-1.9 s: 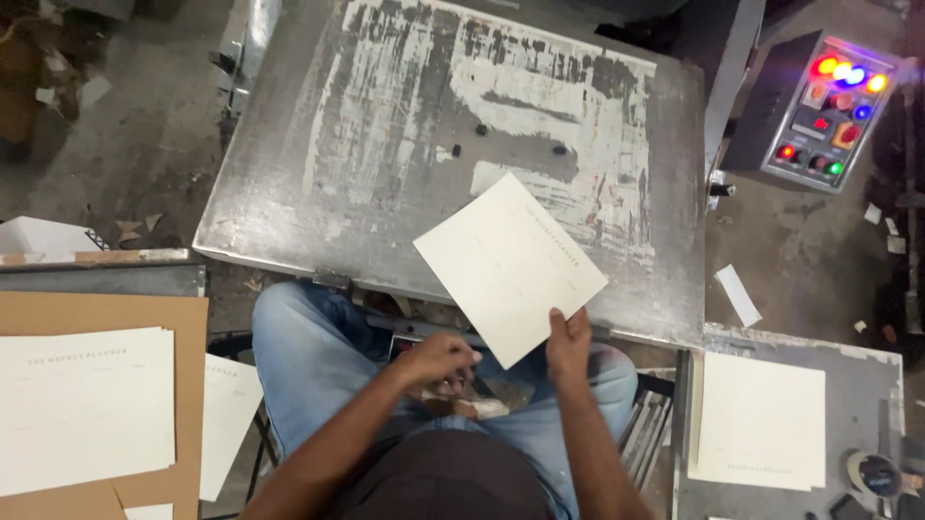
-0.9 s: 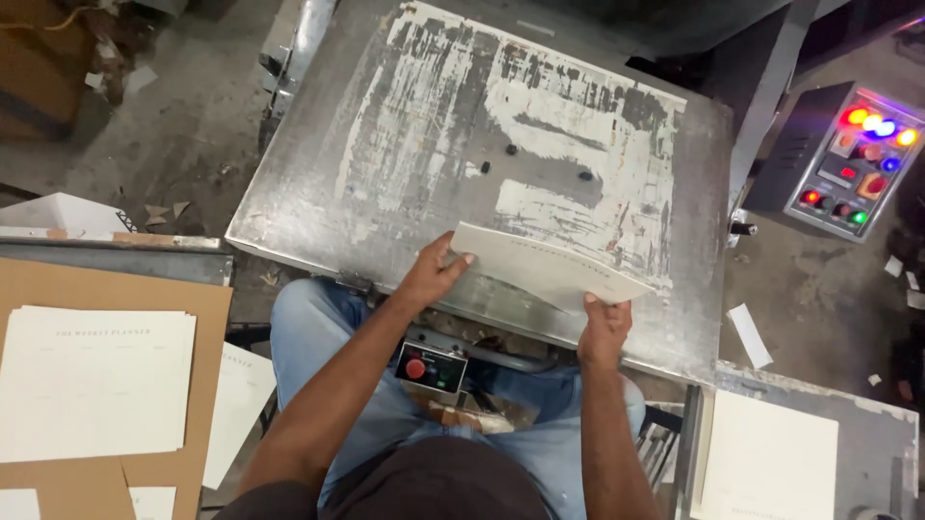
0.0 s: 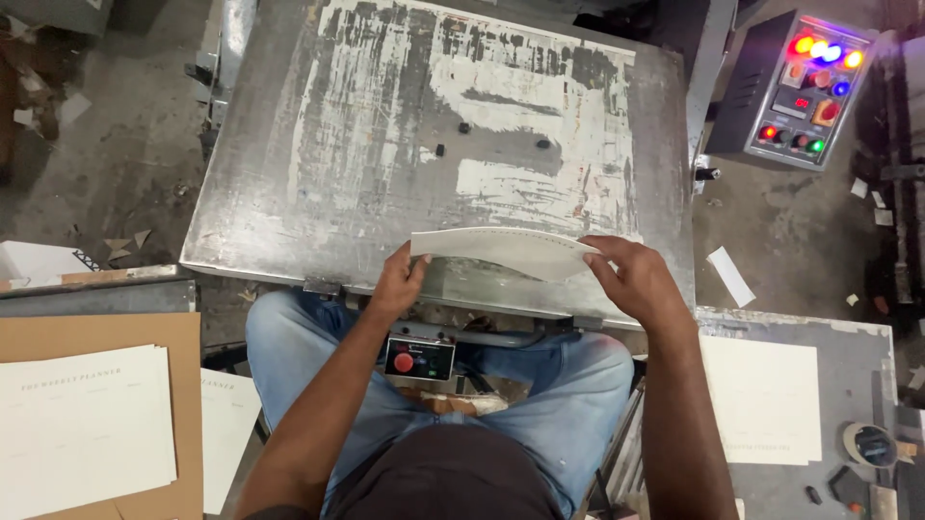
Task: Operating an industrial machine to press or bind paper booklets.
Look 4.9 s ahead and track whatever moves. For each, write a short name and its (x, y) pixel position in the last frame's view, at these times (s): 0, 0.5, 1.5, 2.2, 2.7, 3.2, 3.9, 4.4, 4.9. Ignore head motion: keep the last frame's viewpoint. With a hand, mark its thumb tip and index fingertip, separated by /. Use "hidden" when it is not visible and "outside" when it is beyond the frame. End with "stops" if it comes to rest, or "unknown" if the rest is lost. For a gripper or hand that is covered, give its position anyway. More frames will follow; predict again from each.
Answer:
thin bundle of cream planner sheets: (503, 250) (518, 223) (490, 209) (489, 210) (488, 210) (489, 211) (487, 204) (488, 195) hidden
left hand: (429, 256)/(432, 243) (421, 204)/(412, 169) (436, 258)/(433, 244) (437, 270)/(431, 238) (438, 271)/(433, 242) (439, 331)/(440, 328) (431, 388)/(437, 379) (439, 389)/(443, 375) (438, 377)/(438, 366)
right hand: (590, 256)/(588, 241) (589, 278)/(584, 270) (544, 256)/(549, 245) (541, 253)/(543, 239) (539, 247)/(543, 235) (533, 243)/(542, 234) (528, 239)/(534, 223) (528, 209)/(541, 209) (589, 277)/(594, 266)

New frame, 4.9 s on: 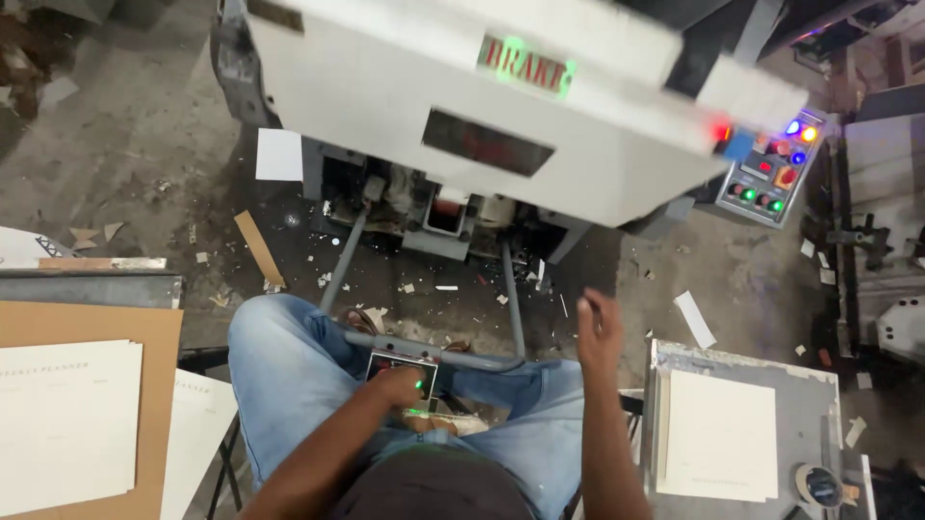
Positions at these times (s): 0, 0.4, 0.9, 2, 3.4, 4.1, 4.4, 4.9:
thin bundle of cream planner sheets: hidden hidden hidden (488, 223) (483, 232) (460, 298) (414, 292) (12, 392)
left hand: (419, 396)/(419, 384) (408, 388)/(409, 383) (410, 379)/(415, 373) (421, 362)/(424, 350) (422, 318)/(423, 281) (407, 316)/(414, 315) (369, 321)/(371, 306) (55, 453)/(30, 456)
right hand: (582, 304)/(588, 294) (534, 378)/(532, 370) (454, 391)/(450, 381) (480, 363)/(477, 350) (539, 275)/(532, 280) (513, 352)/(507, 345) (482, 347)/(475, 339) (473, 340)/(466, 330)

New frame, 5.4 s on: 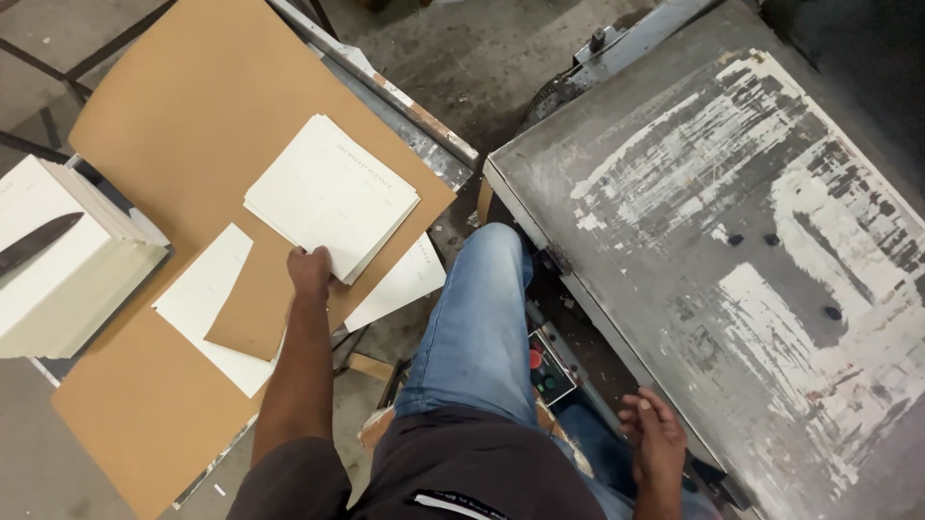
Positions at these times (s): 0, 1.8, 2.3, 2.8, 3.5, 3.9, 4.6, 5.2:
thin bundle of cream planner sheets: (332, 196) hidden hidden hidden (358, 210) stops
thin bundle of cream planner sheets: hidden outside outside outside (716, 387) (692, 382) (755, 374) (763, 394)
right hand: (643, 403)/(641, 390) outside outside outside (679, 464)/(683, 449) (675, 485)/(669, 474) (745, 449)/(752, 433) (751, 443)/(795, 443)

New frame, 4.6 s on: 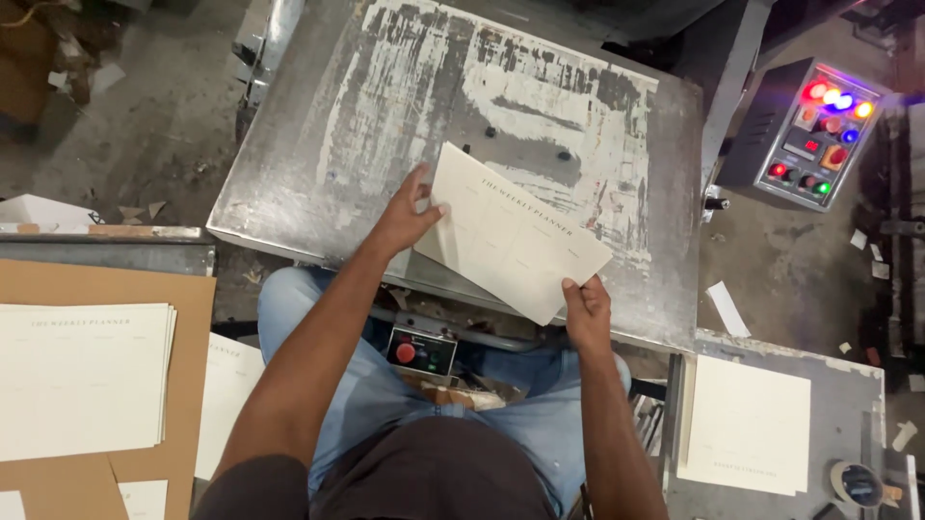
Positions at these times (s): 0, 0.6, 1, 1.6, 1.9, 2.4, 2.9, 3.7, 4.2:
thin bundle of cream planner sheets: (509, 234) (529, 242) (528, 242) (530, 244) (520, 242) (540, 225) (513, 209) stops
left hand: (445, 208)/(422, 164) (453, 234)/(452, 214) (451, 239)/(454, 221) (447, 238)/(450, 224) (445, 237)/(450, 225) (453, 228)/(448, 215) (456, 249)/(457, 239) (453, 261)/(452, 229) (452, 261)/(449, 231)
right hand: (567, 281)/(564, 266) (569, 273)/(593, 249) (572, 272)/(590, 253) (610, 262)/(622, 232) (602, 266)/(601, 254) (589, 284)/(583, 277) (553, 266)/(547, 262) (560, 258)/(560, 245) (559, 255)/(563, 241)

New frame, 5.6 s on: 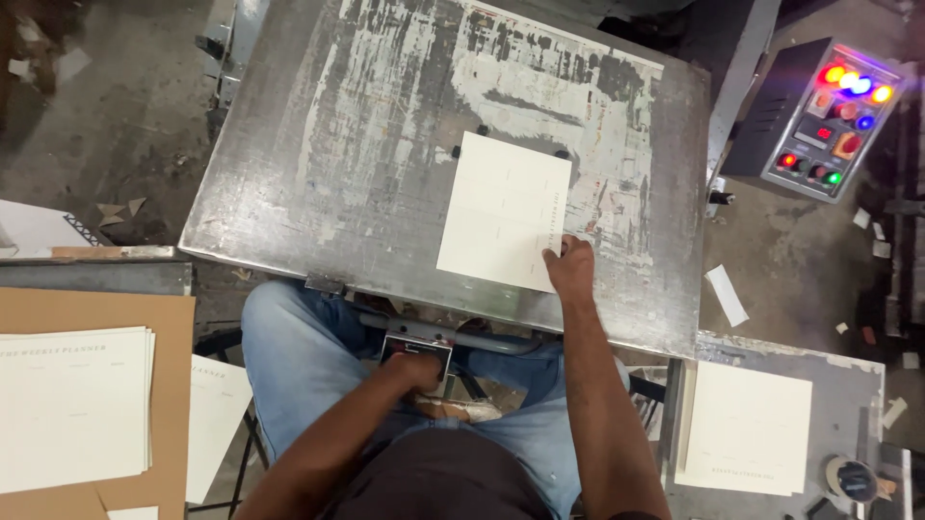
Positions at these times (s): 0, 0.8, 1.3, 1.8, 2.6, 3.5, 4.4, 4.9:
thin bundle of cream planner sheets: (504, 211) (500, 204) (508, 192) hidden hidden (514, 202) stops
left hand: (431, 388)/(430, 382) (428, 395)/(431, 383) (433, 380)/(435, 375) (453, 394)/(455, 374) (453, 384)/(449, 376) (454, 386)/(450, 374) (449, 282)/(437, 247) (445, 287)/(435, 251)
right hand: (545, 250)/(552, 241) (539, 235)/(559, 226) (549, 215)/(573, 217) (518, 303)/(518, 289) (465, 389)/(456, 368) (458, 385)/(452, 367) (581, 261)/(574, 264) (563, 249)/(557, 264)

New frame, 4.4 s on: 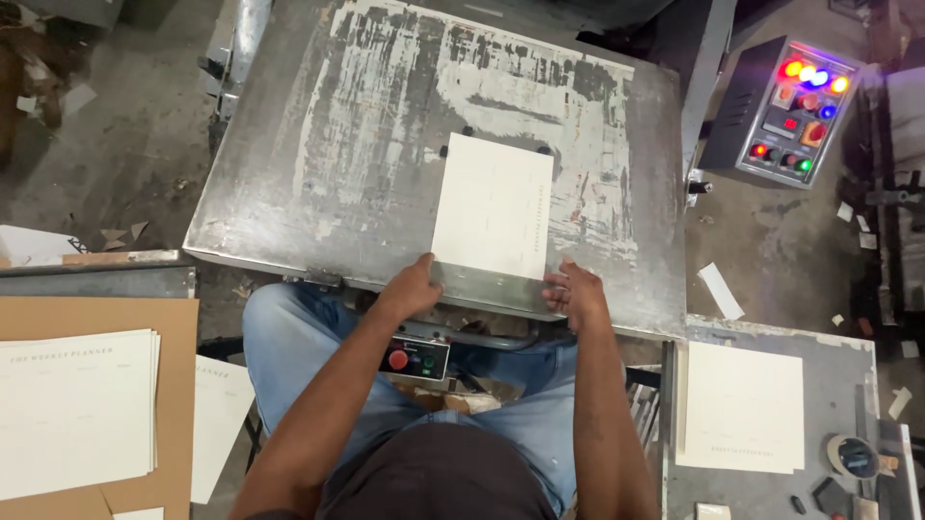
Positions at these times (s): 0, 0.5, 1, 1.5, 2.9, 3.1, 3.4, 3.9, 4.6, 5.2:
thin bundle of cream planner sheets: (493, 205) (492, 203) (492, 213) (467, 278) (69, 400) (56, 399) hidden hidden hidden hidden
thin bundle of cream planner sheets: (744, 406) (744, 406) (744, 406) (744, 406) (744, 406) (744, 406) (744, 406) (765, 409) (733, 411) (772, 322)
left hand: (440, 287)/(426, 254) (435, 292)/(425, 257) (433, 287)/(422, 263) (415, 306)/(422, 302) (117, 451)/(116, 462) (109, 452)/(62, 474) unknown
right hand: (567, 260)/(561, 265) (549, 251)/(545, 266) (543, 270)/(539, 266) (515, 340)/(510, 332) (493, 329)/(489, 319) (497, 340)/(492, 328) (568, 349)/(568, 340) (683, 407)/(721, 395) (707, 415)/(719, 408) (730, 366)/(728, 368)

